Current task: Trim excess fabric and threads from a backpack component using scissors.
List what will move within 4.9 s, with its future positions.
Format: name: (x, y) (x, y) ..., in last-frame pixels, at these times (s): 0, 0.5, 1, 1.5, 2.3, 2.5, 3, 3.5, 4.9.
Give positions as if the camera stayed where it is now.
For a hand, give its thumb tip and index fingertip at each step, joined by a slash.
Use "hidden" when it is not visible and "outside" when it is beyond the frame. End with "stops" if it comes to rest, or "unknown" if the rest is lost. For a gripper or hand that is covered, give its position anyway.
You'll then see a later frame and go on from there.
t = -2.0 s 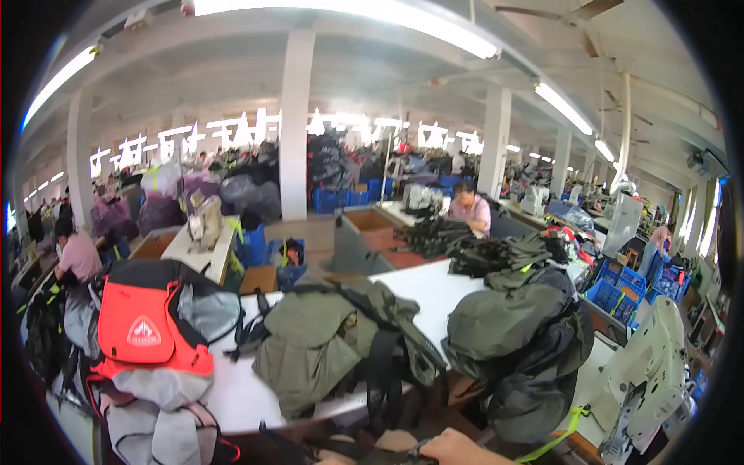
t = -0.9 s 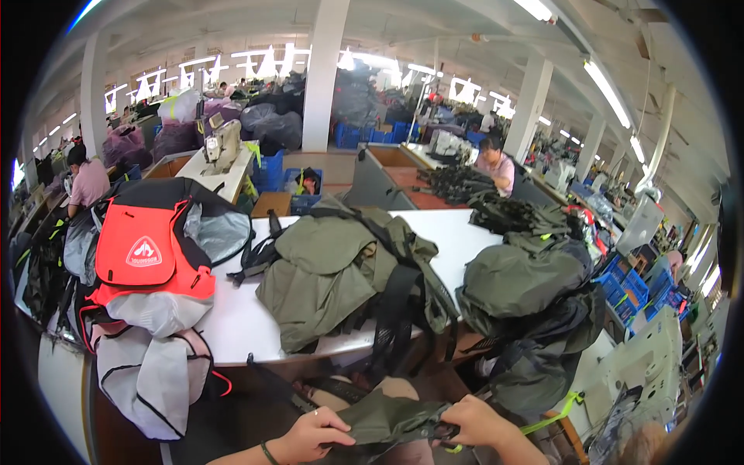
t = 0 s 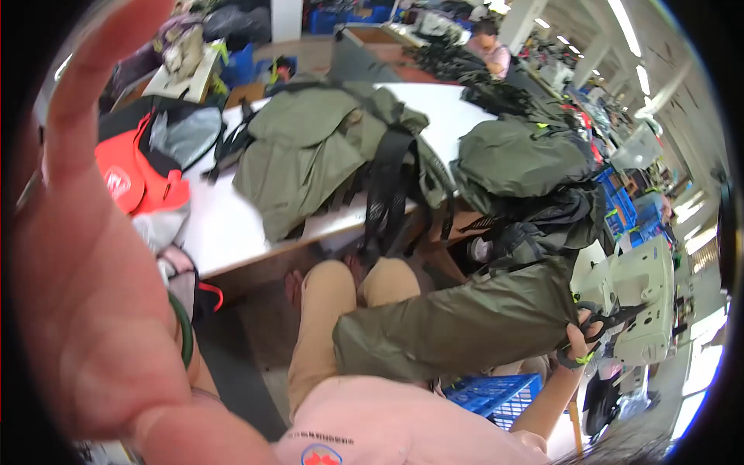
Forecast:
black-handled metal scissors: (607, 321) (592, 310) (656, 386) (616, 449) (578, 454) (588, 384) (394, 186) (395, 253) (443, 314)
olive green backpack component: (459, 325) (457, 328) (525, 346) (546, 456) (512, 447) (500, 437) hidden hidden hidden
olive green backpack component: (312, 153) (312, 153) (312, 153) (327, 141) (338, 159) (327, 153) (320, 214) (324, 242) (344, 307)
left hand: (138, 334)/(132, 57) (71, 258)/(76, 88) (282, 127)/(285, 71) (305, 138)/(300, 116) (306, 136)/(302, 132) (325, 196)/(320, 191) (372, 343)/(367, 340) (323, 212)/(322, 206) (357, 327)/(368, 328)
right hand: (571, 329)/(583, 326) (561, 318)/(574, 309) (636, 383)/(644, 375) (610, 458)/(617, 459) (571, 451)/(581, 449) (581, 388)/(590, 384) (375, 190)/(392, 190) (374, 252)/(386, 248) (460, 330)/(472, 302)

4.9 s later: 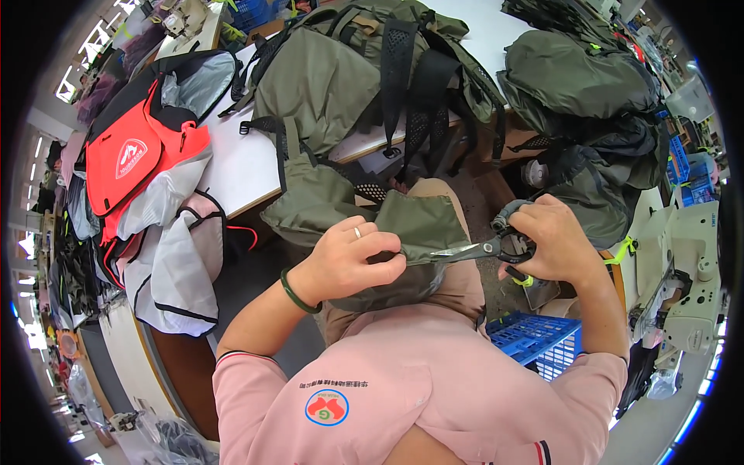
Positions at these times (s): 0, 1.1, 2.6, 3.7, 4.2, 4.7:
black-handled metal scissors: (488, 248) (505, 206) (471, 219) (461, 227) (454, 236) (467, 232)
olive green backpack component: (372, 238) (362, 253) (399, 276) (390, 281) (385, 292) (390, 285)
left hand: (385, 263)/(396, 264) (407, 251)/(402, 250) (403, 267)/(398, 259) (407, 272)/(398, 266) (407, 292)/(398, 283) (405, 284)/(396, 274)
right hand: (507, 268)/(522, 235) (504, 212)/(486, 190) (481, 261)/(494, 218) (486, 247)/(496, 206) (482, 228)/(483, 202) (469, 268)/(477, 234)

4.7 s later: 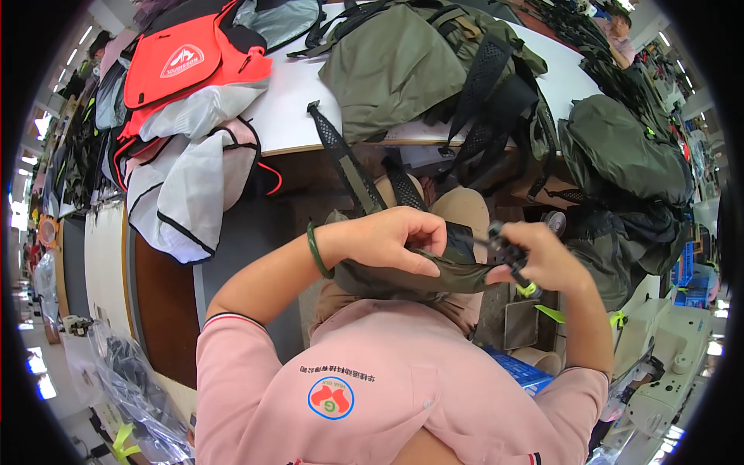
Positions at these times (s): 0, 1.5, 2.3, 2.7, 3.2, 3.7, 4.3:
black-handled metal scissors: (502, 248) (505, 272) (503, 263) (473, 250) (470, 252) (472, 248) (499, 222)
olive green backpack component: (413, 273) (408, 250) (407, 266) (402, 265) (403, 264) stops
left hand: (433, 276)/(427, 263) (376, 252)/(378, 254) (393, 245)/(402, 249) (395, 244)/(409, 248) (399, 248)/(414, 251) (401, 247)/(416, 250) (393, 250)/(406, 233)
right hand: (493, 281)/(510, 253) (494, 282)/(501, 270) (489, 279)/(506, 263) (488, 269)/(504, 238) (483, 270)/(504, 242) (487, 263)/(506, 236) (456, 255)/(470, 240)

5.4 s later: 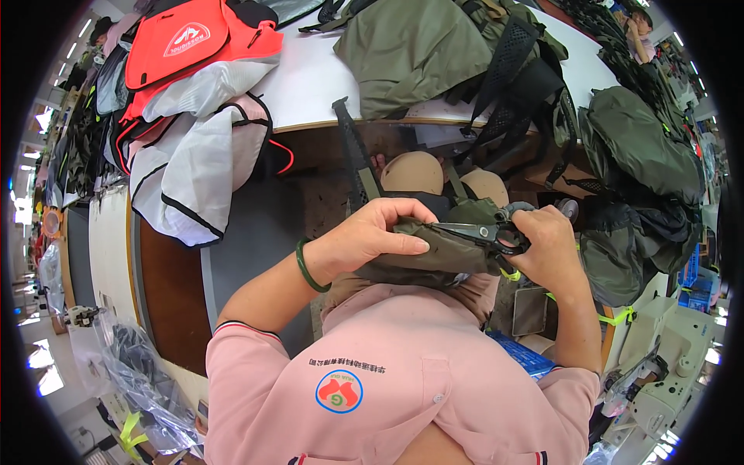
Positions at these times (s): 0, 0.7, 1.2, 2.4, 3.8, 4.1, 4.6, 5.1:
black-handled metal scissors: (488, 234) (534, 214) (560, 200) (499, 249) (648, 411) (636, 362) (577, 248) (537, 194)
olive green backpack component: (428, 250) (440, 234) (442, 239) (451, 234) (574, 303) (568, 418) hidden hidden
olive green backpack component: (413, 56) (413, 56) (413, 56) (413, 56) (413, 56) (420, 23) (441, 118) (452, 216)
left hand: (426, 248)/(436, 231) (394, 240)/(402, 247) (395, 246)/(401, 249) (416, 248)/(429, 251) (426, 93)/(422, 61) (406, 61)/(405, 53) (482, 193)/(477, 183) (465, 271)/(465, 255)
right hand: (507, 242)/(524, 234) (486, 240)/(500, 220) (495, 218)/(511, 213) (515, 259)/(533, 234) (633, 407)/(646, 396) (590, 453)/(597, 447) (580, 247)/(569, 235) (498, 207)/(506, 181)

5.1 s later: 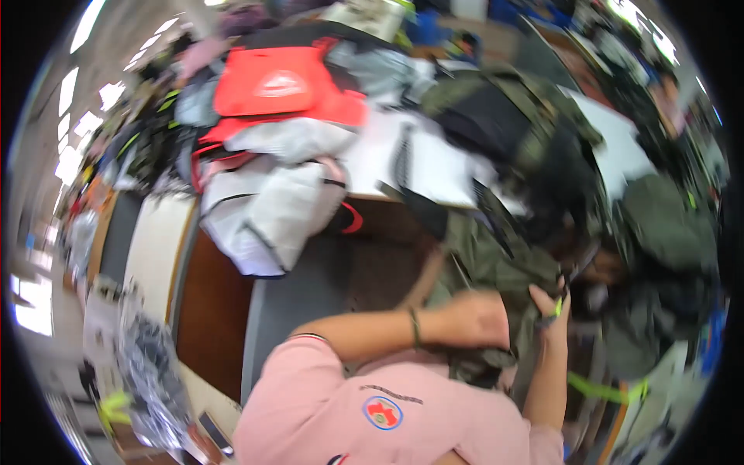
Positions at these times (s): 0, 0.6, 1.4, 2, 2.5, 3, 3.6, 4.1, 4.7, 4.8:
black-handled metal scissors: (566, 279) (598, 299) (618, 305) (581, 311) (576, 322) (588, 315) (590, 307) (556, 315) (565, 312) (551, 314)
olive green backpack component: (494, 291) (540, 293) (553, 303) (532, 312) (531, 317) (531, 317) (527, 315) (517, 319) stops
left hand: (497, 341)/(499, 328) (526, 292)/(529, 278) (531, 277)/(524, 281) (520, 313)/(534, 304) (518, 317)/(536, 307) (520, 320)/(537, 311) (512, 301)/(515, 296) (511, 315)/(512, 307) (512, 320)/(513, 312) (513, 320)/(512, 315)
right hand: (532, 289)/(541, 267) (547, 306)/(561, 279) (573, 304)/(593, 290) (578, 332)/(603, 309) (588, 340)/(609, 318) (591, 332)/(607, 316) (557, 324)/(566, 315) (559, 339)/(583, 312) (547, 336)/(570, 322) (540, 334)/(559, 323)

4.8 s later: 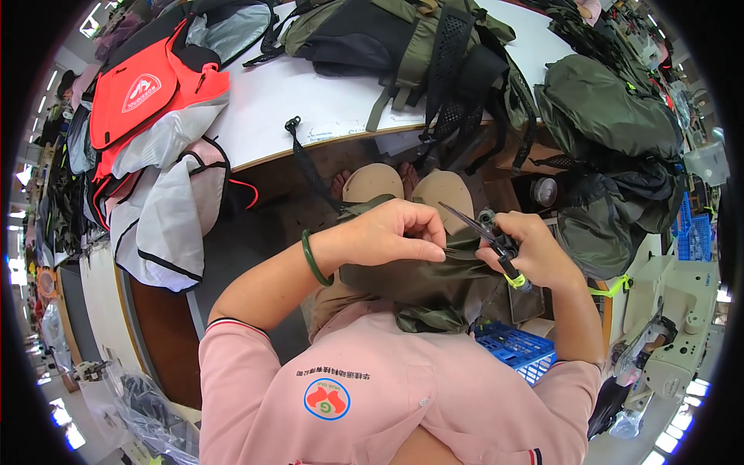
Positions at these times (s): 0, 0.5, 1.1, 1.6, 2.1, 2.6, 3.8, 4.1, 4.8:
black-handled metal scissors: (488, 234) (503, 238) (500, 244) (509, 243) (495, 262) (498, 266) (509, 238) (481, 223) (483, 207)
left hand: (440, 255)/(438, 248) (440, 233)/(431, 239) (442, 237)/(431, 241) (443, 233)/(433, 239) (414, 256)/(412, 261) (419, 252)/(415, 241) (386, 245)/(374, 237) (391, 231)/(375, 222) (395, 233)/(381, 226)
right hand: (481, 260)/(501, 242) (513, 261)/(537, 239) (517, 271)/(538, 244) (505, 266)/(523, 243) (491, 273)/(501, 259) (495, 273)/(507, 261) (499, 257)/(527, 236) (507, 229)/(522, 209) (505, 218)/(524, 205)

